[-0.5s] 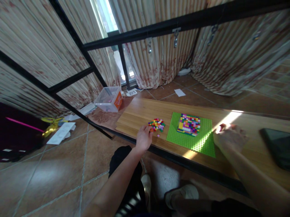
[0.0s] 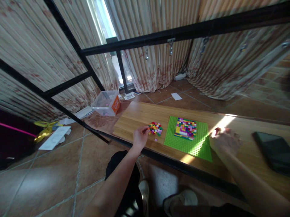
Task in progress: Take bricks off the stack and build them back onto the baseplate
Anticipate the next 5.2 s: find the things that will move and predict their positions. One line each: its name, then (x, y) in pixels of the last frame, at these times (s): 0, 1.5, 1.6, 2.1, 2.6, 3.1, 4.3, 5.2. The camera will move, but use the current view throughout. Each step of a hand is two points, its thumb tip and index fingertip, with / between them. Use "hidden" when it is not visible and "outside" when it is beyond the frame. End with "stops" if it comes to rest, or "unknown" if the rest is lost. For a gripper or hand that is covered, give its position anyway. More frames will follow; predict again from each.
small pink brick: (155, 140) (155, 140) (155, 140) (155, 140) (155, 140) (155, 140) (155, 140) (159, 134)
left hand: (149, 130)/(150, 129) (151, 129)/(154, 128) (152, 128)/(154, 128) (148, 127)/(151, 126) (151, 136)/(151, 133) (148, 136)/(150, 136) (154, 138)/(154, 134) (159, 136)/(160, 132)

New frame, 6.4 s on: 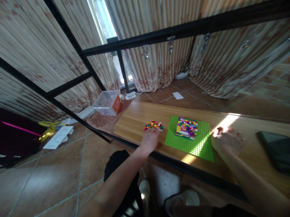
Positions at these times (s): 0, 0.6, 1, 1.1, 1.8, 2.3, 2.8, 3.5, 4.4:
left hand: (157, 135)/(160, 133) (160, 135)/(163, 134) (158, 137)/(162, 133) (158, 137)/(162, 133) (159, 133)/(161, 129) (157, 133)/(162, 131) (157, 131)/(159, 131) (159, 134)/(157, 131) (174, 126)/(176, 128)

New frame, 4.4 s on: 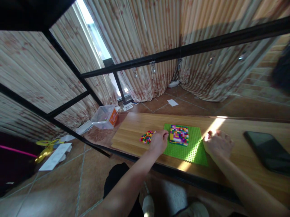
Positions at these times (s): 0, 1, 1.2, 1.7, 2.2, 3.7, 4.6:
small red brick: hidden hidden hidden hidden hidden (152, 136) (167, 133)
left hand: (167, 135)/(170, 136) (174, 134)/(173, 136) (173, 134)/(172, 136) (177, 131)/(170, 134) (178, 129)/(172, 133) (154, 138)/(155, 137) (168, 135)/(168, 133)

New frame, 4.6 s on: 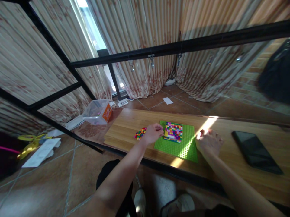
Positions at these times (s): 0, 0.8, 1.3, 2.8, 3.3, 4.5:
left hand: (163, 132)/(163, 130) (167, 131)/(167, 130) (167, 130)/(165, 127) (128, 133)/(130, 128) stops
right hand: (202, 131)/(204, 132) (202, 131)/(205, 132) (202, 131)/(205, 132) (190, 122)/(191, 121) (167, 128)/(167, 125) (172, 137)/(170, 135)

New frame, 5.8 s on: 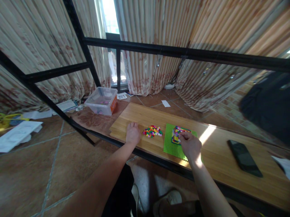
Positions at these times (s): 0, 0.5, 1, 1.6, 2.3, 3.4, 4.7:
small light-coloured brick: hidden hidden hidden (160, 135) (165, 142) (180, 136) hidden
right hand: (180, 135)/(179, 136) (180, 135)/(180, 135) (171, 138)/(169, 137) (162, 135)/(160, 135) (166, 143)/(163, 143) (182, 135)/(181, 136) (160, 134)/(158, 133)

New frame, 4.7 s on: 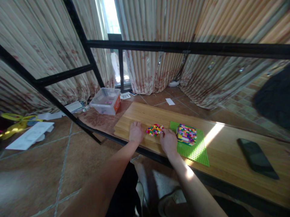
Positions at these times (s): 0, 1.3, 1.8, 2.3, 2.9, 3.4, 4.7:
small pale pink brick: (162, 133) (187, 141) (187, 135) (186, 135) (186, 134) (186, 135) hidden
right hand: (163, 132)/(161, 131) (189, 142)/(187, 141) (189, 135)/(187, 135) (187, 135)/(185, 134) (187, 135)/(184, 134) (187, 135)/(183, 135) (162, 131)/(160, 130)

